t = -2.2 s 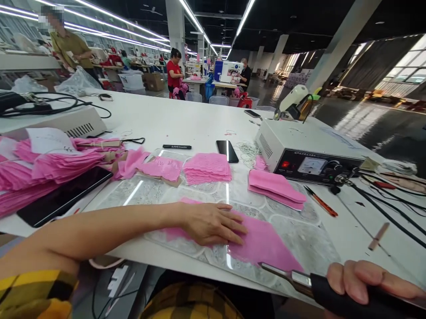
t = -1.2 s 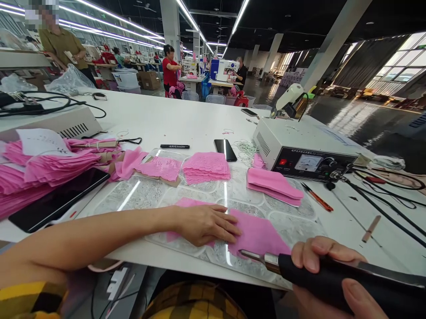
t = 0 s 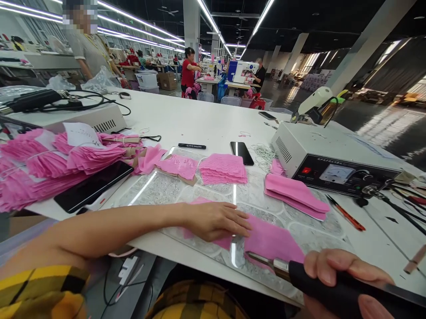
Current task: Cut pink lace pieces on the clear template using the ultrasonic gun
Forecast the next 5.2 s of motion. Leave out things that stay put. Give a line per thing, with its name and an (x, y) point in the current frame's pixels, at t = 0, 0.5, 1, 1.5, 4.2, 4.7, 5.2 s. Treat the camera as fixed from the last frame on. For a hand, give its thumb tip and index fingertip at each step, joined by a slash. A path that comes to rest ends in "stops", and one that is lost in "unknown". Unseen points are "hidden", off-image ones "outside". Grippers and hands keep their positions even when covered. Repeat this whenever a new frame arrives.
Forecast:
black ultrasonic cutting gun: (353, 295) (334, 279) (335, 273) (330, 268) (267, 242) (218, 233) (200, 224)
left hand: (231, 234)/(249, 242) (208, 246)/(225, 234) (207, 245)/(223, 227) (208, 245)/(221, 225) (166, 214)/(187, 221) (170, 214)/(190, 221) (172, 213)/(190, 218)
right hand: (358, 290)/(351, 276) (336, 271)/(326, 257) (322, 262)/(316, 248) (315, 257)/(310, 245) (271, 230)/(270, 218) (209, 220)/(212, 209) (187, 213)/(191, 205)

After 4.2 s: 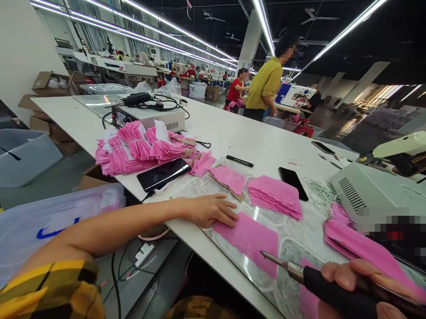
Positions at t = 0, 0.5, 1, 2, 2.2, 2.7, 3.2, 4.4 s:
black ultrasonic cutting gun: (359, 306) (313, 270) (287, 250) (302, 242) (296, 238) (292, 234) (341, 227) (368, 226)
left hand: (217, 218)/(235, 233) (217, 219)/(236, 234) (219, 219)/(236, 231) (199, 216)/(216, 225) (198, 219)/(216, 225) (200, 221)/(215, 226) (211, 229)/(228, 230) (231, 235)/(242, 229)
right hand: (370, 294)/(366, 278) (298, 249)/(299, 239) (267, 231)/(271, 224) (274, 219)/(278, 217) (269, 218)/(271, 216) (262, 217)/(268, 218) (305, 206)/(311, 206) (324, 203)/(330, 202)

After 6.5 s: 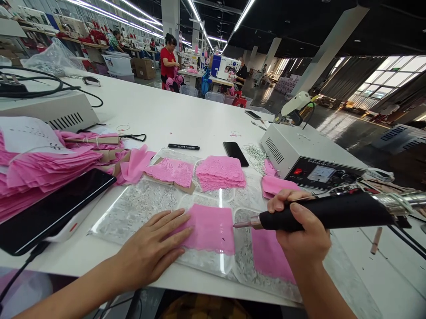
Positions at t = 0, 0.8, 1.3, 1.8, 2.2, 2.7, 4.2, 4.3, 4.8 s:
black ultrasonic cutting gun: (329, 212) (326, 211) (291, 194) (288, 191) (275, 188) (263, 190) (237, 199) (236, 198) (233, 205)
left hand: (179, 245)/(194, 229) (176, 249)/(192, 234) (167, 253)/(182, 236) (167, 256)/(181, 238) (163, 258)/(178, 241) (162, 265)/(175, 244) (161, 271)/(173, 248) (161, 271)/(173, 248) (158, 272)/(169, 252)
right hand: (289, 205)/(290, 203) (287, 200)/(288, 198) (257, 187)/(261, 186) (252, 186)/(258, 187) (242, 184)/(246, 183) (234, 185)/(240, 183) (207, 194)/(213, 192) (206, 195)/(212, 193) (202, 199)/(208, 197)

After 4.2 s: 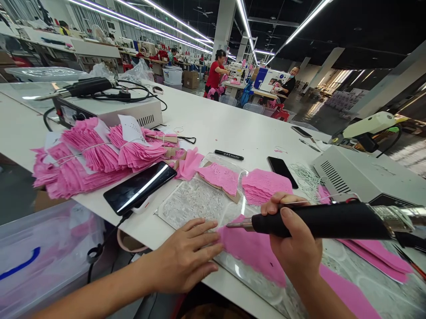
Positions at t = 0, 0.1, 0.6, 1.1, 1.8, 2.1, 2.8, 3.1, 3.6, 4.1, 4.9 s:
black ultrasonic cutting gun: (323, 222) (321, 221) (319, 227) (312, 225) outside outside outside outside outside outside outside
left hand: (217, 266)/(227, 248) (217, 266)/(227, 248) (215, 266)/(225, 250) (215, 265)/(225, 250) (254, 268)/(273, 266) outside/(361, 318) outside/(337, 298) outside/(339, 298) outside/(338, 296) outside/(337, 304) outside
right hand: (280, 207)/(285, 206) (279, 207)/(284, 207) (276, 210)/(281, 210) (269, 210)/(275, 212) outside outside outside outside outside outside outside

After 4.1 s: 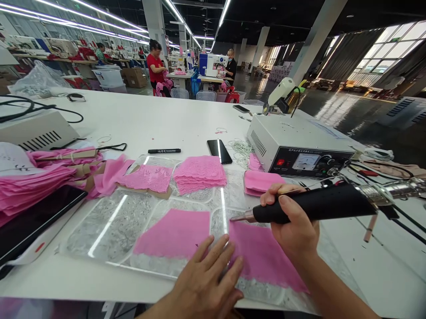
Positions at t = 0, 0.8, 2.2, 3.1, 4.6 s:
black ultrasonic cutting gun: (316, 204) (322, 214) hidden (354, 216) (412, 234)
left hand: (242, 290)/(243, 261) (241, 305)/(241, 279) (240, 297)/(241, 289) (237, 299)/(243, 285) (239, 302)/(243, 283)
right hand: (280, 197)/(285, 197) (283, 207)/(285, 206) unknown

